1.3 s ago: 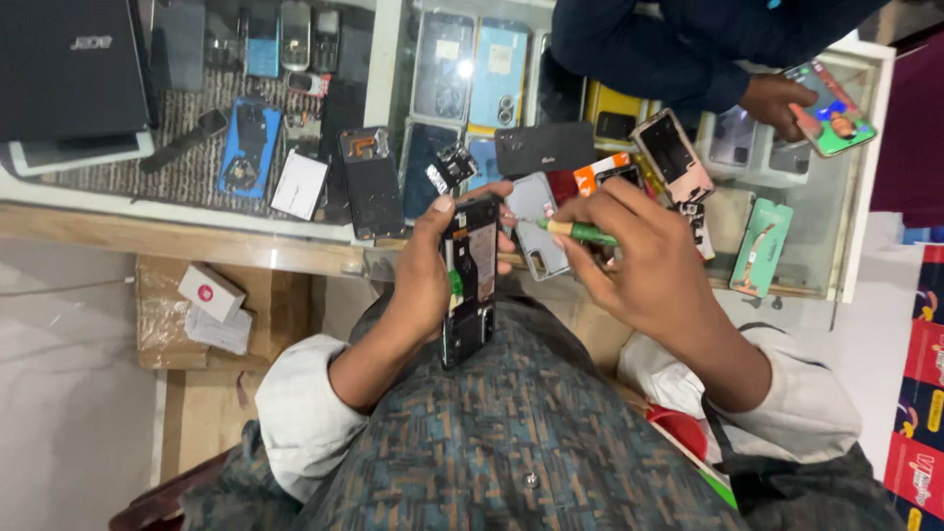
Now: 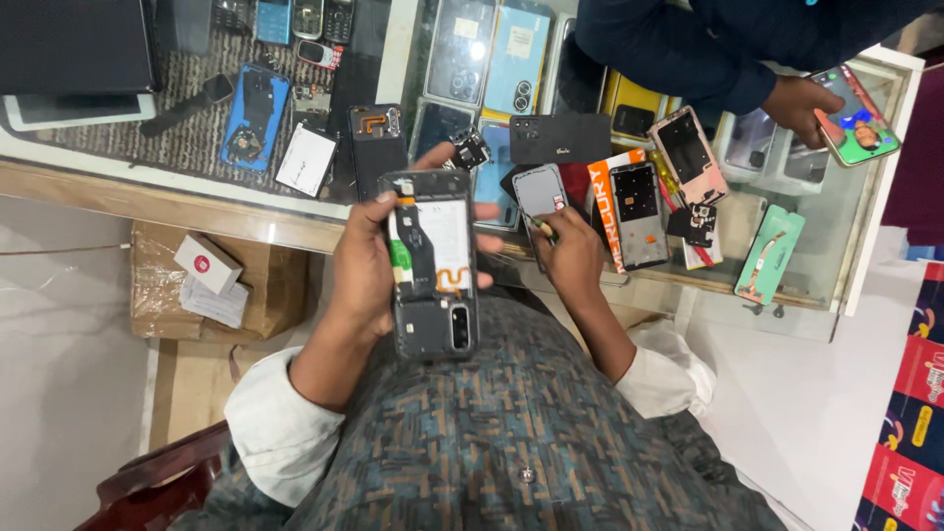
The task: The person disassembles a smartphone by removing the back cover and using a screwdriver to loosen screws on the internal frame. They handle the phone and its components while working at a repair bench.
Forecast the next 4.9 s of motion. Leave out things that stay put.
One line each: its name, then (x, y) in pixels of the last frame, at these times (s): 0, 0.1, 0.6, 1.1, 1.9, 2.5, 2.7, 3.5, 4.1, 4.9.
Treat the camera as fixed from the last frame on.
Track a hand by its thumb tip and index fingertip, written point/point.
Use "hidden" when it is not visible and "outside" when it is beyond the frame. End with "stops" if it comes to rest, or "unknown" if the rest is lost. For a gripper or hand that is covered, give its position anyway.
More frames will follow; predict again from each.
black smartphone with exposed battery: (432, 265) (440, 277) (516, 301) (536, 312) (536, 331) (538, 338) (539, 338) (530, 291) (511, 264) (525, 230)
green-handled screwdriver: (544, 229) (539, 232) (668, 217) (617, 261) (623, 274) (660, 246) (660, 235) hidden hidden (606, 270)
left hand: (392, 195)/(449, 150) (402, 201)/(467, 154) (502, 233)/(574, 176) (542, 266)/(607, 191) (545, 288)/(621, 210) (554, 297)/(623, 218) (558, 297)/(620, 216) (573, 226)/(615, 181) (538, 191)/(583, 159) (545, 188)/(569, 139)
right hand: (528, 223)/(533, 211) (531, 229)/(533, 219) (624, 203)/(635, 209) (594, 251)/(584, 225) (597, 273)/(586, 244) (591, 257)/(592, 238) (592, 257)/(595, 241) (883, 495)/(866, 491) (921, 520)/(890, 519) (625, 279)/(623, 249)

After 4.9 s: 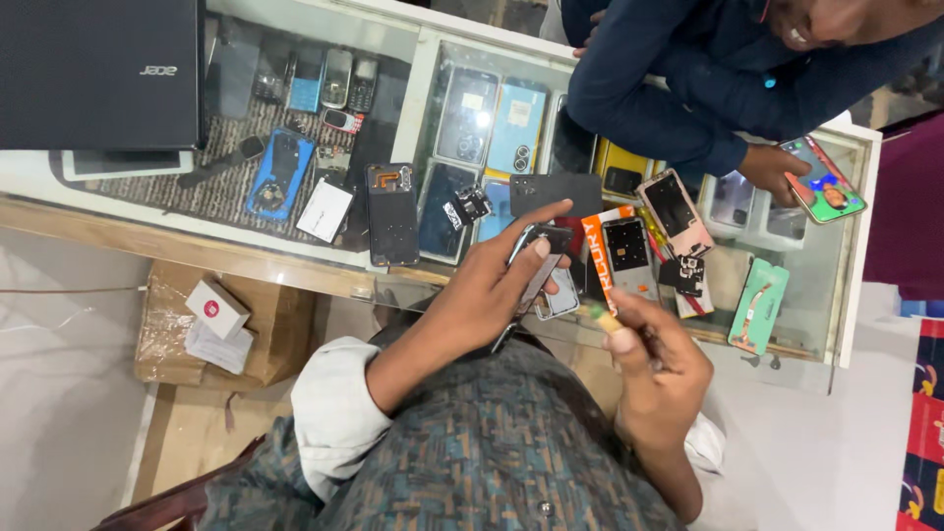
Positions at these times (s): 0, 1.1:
black smartphone with exposed battery: (528, 280) (521, 254)
green-handled screwdriver: (603, 319) (590, 288)
left hand: (546, 242)/(566, 202) (538, 246)/(549, 192)
right hand: (620, 327)/(618, 299) (589, 301)/(600, 281)

